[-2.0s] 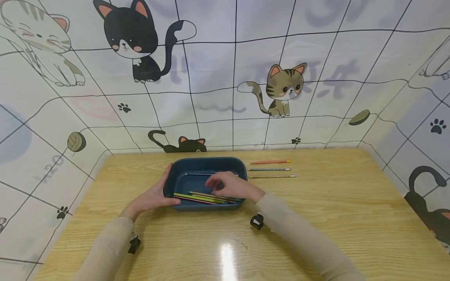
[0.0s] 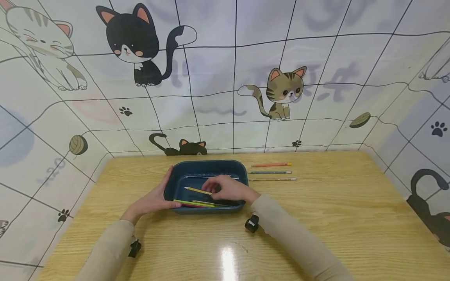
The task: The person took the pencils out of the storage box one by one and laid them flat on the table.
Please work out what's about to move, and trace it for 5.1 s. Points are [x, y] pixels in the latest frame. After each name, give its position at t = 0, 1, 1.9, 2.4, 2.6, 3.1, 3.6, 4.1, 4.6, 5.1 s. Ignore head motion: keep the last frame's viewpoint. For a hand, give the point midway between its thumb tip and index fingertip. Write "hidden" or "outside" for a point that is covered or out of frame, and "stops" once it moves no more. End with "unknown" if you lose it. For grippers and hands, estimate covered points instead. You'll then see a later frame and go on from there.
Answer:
yellow wooden pencil: [210, 194] [222, 187] [249, 185] [262, 183] [266, 183] [275, 182] [276, 182] stops
right hand: [210, 194] [224, 188] [251, 185] [264, 185] [268, 185] [275, 185] stops

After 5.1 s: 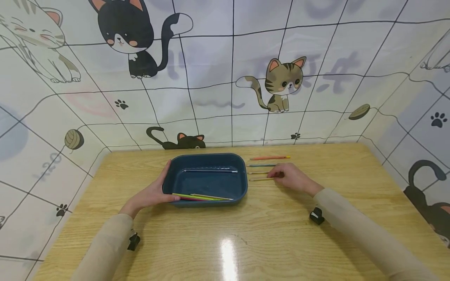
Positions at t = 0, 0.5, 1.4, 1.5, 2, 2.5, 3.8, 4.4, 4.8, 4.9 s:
right hand: [274, 179] [273, 178] [261, 173] [259, 172] [246, 172] [233, 175] [208, 192] [210, 197] stops

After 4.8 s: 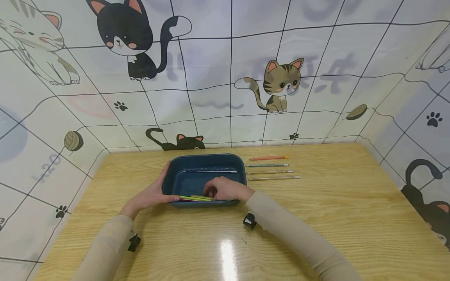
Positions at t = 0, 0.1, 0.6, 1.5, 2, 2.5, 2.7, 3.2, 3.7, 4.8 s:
pale yellow wooden pencil: [210, 197] [211, 197] [213, 195] [210, 189] [212, 184] [222, 181] [228, 181] [242, 183] [256, 185] [275, 184]
right hand: [211, 198] [211, 198] [212, 197] [207, 189] [209, 182] [219, 179] [225, 179] [239, 182] [253, 185] [275, 184]

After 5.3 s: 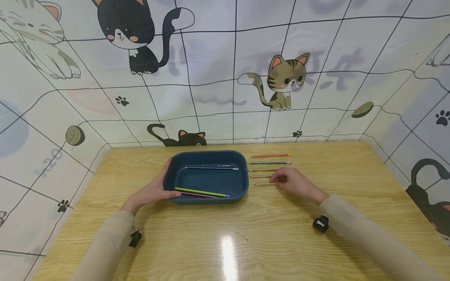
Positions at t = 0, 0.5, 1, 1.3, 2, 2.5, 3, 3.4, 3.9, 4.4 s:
right hand: [277, 185] [276, 184] [275, 183] [274, 178] [260, 173] [246, 171] [226, 179] [214, 184] [205, 189] [202, 192]

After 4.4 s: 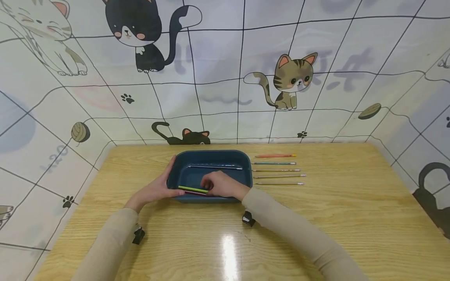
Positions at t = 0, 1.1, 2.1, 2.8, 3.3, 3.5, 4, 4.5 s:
neon green pencil: [205, 191] [205, 180] [219, 169] [243, 170] [265, 171] [274, 169] [283, 179] [285, 187]
right hand: [206, 192] [206, 181] [220, 170] [246, 172] [268, 172] [277, 170] [286, 180] [288, 188]

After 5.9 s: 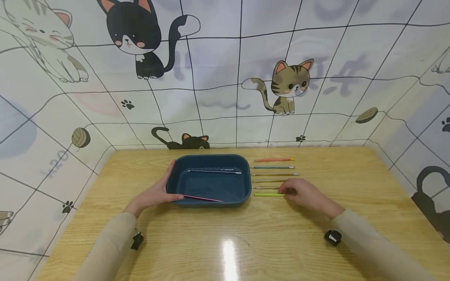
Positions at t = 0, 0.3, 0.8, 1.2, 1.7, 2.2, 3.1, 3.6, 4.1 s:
right hand: [285, 196] [286, 195] [285, 192] [272, 187] [250, 182] [229, 188] [208, 196] stops

